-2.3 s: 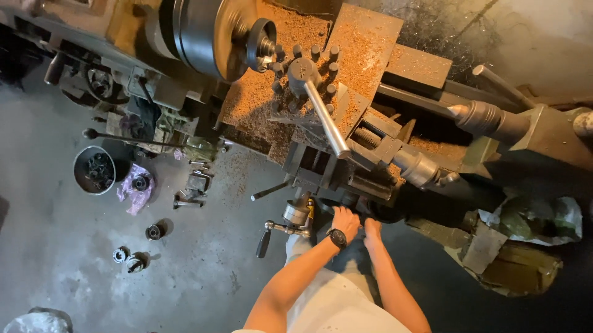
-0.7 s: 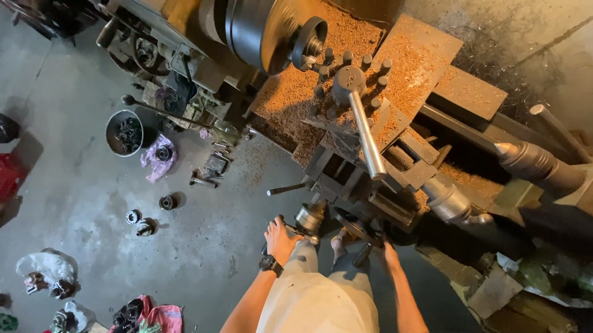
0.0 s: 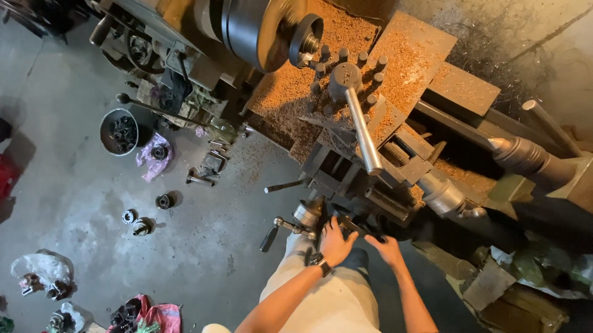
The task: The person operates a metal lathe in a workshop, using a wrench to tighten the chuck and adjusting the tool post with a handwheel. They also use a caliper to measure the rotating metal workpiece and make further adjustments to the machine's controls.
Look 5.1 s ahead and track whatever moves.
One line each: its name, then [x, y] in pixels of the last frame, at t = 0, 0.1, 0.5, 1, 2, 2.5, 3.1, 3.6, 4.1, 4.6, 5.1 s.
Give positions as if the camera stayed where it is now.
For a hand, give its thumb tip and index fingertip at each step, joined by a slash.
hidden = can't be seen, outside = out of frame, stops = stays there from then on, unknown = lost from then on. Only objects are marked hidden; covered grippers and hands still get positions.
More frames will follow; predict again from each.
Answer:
left hand: [357, 234]/[334, 217] [361, 230]/[333, 216] [351, 217]/[332, 210] [341, 214]/[337, 219] [350, 215]/[336, 212] [339, 215]/[334, 216] [356, 218]/[342, 222] [355, 197]/[349, 199] [360, 220]/[343, 223] [346, 210]/[340, 213] [336, 206]/[332, 212]
right hand: [363, 239]/[371, 237] [363, 237]/[371, 244] [355, 233]/[367, 244] [370, 239]/[374, 234] [355, 232]/[364, 238] [363, 237]/[371, 236] [351, 230]/[363, 234] [365, 237]/[375, 240] [356, 230]/[366, 239] [370, 238]/[375, 236] [359, 231]/[369, 237]

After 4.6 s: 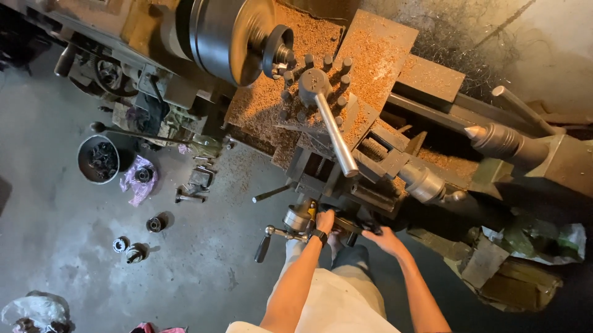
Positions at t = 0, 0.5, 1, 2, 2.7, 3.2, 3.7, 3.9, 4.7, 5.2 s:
black carriage handwheel: [350, 221] [347, 221] [337, 217] [337, 217] [336, 216] [336, 217] [337, 217] [338, 218] [346, 223] [349, 224]
left hand: [334, 208]/[330, 212] [324, 205]/[321, 212] [308, 232]/[310, 228] [281, 223]/[274, 216] [287, 229]/[275, 219] [288, 239]/[274, 222] [289, 240]/[271, 225] [289, 240]/[271, 225] [338, 231]/[336, 216] [342, 227]/[336, 220]
right hand: [360, 234]/[365, 231] [349, 227]/[360, 232] [336, 222]/[356, 236] [328, 221]/[345, 232] [322, 219]/[342, 229] [321, 218]/[340, 229] [338, 215]/[350, 229] [356, 218]/[364, 230] [370, 229]/[373, 231] [372, 235]/[373, 233]

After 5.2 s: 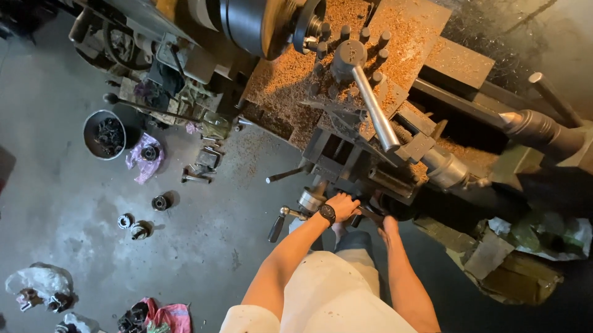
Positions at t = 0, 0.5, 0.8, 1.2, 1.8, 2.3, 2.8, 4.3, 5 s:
left hand: [360, 212]/[353, 205] [364, 214]/[357, 208] [367, 214]/[358, 209] [370, 218]/[363, 212] [374, 217]/[368, 216] [364, 218]/[360, 208] [361, 215]/[355, 208] [374, 221]/[366, 215] [362, 218]/[353, 209]
right hand: [386, 222]/[386, 221] [384, 217]/[383, 217] [387, 207]/[385, 209] [382, 211]/[384, 218] [381, 216]/[383, 220] [381, 221]/[383, 220] [377, 220]/[383, 217] [380, 219]/[384, 221] [375, 228]/[379, 224]

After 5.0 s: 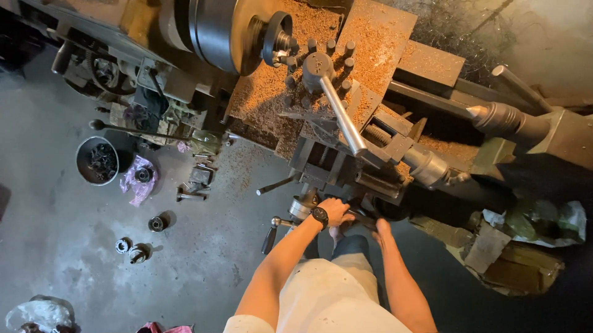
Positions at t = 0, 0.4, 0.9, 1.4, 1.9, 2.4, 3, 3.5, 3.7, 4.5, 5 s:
left hand: [354, 219]/[344, 210] [358, 219]/[349, 211] [362, 220]/[353, 214] [365, 221]/[359, 215] [365, 221]/[362, 218] [354, 219]/[346, 212] [359, 222]/[353, 216] [365, 223]/[357, 216] [367, 222]/[358, 217] [366, 225]/[359, 216] [352, 219]/[344, 210]
right hand: [370, 229]/[374, 224] [375, 218]/[382, 220] [378, 216]/[380, 220] [373, 218]/[374, 220] [379, 220]/[376, 220] [368, 234]/[376, 224] [371, 221]/[380, 219] [371, 218]/[376, 221] [373, 223]/[373, 221] [368, 228]/[374, 224] [372, 236]/[378, 228]

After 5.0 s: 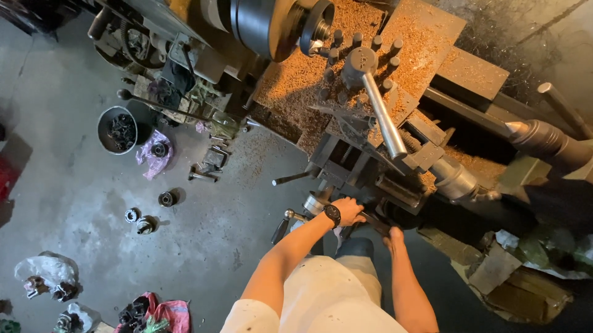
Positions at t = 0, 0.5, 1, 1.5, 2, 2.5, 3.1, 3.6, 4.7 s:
black carriage handwheel: [371, 218] [372, 218] [372, 218] [369, 215] [368, 213] [368, 216] [364, 216] [370, 215] [387, 217]
long control lever with ball knob: [165, 107] [165, 107] [165, 107] [165, 107] [165, 107] [165, 107] [165, 107] [184, 108] [164, 100]
left hand: [366, 222]/[358, 211] [369, 222]/[363, 214] [374, 223]/[367, 217] [379, 228]/[372, 220] [384, 226]/[378, 224] [388, 226]/[382, 227] [374, 240]/[375, 230] [190, 77]/[176, 78] [241, 207]/[240, 208]
right hand: [380, 241]/[387, 234] [378, 235]/[384, 221] [393, 219]/[389, 221] [389, 221]/[388, 228] [390, 219]/[384, 223] [401, 227]/[393, 227] [382, 216]/[379, 215] [397, 233]/[393, 236] [377, 240]/[372, 244]

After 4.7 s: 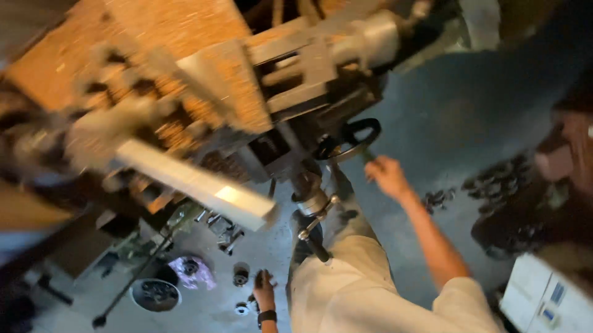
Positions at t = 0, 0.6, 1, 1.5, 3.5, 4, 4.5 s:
black carriage handwheel: [348, 140] [351, 141] [357, 135] [373, 125] hidden hidden [264, 219]
left hand: [266, 272]/[268, 272] [285, 261]/[282, 260] [279, 246]/[276, 242] [276, 267]/[274, 265] outside outside outside
right hand: [366, 167]/[367, 173] [353, 155]/[355, 152] [357, 144]/[359, 148] [348, 156]/[356, 163] unknown

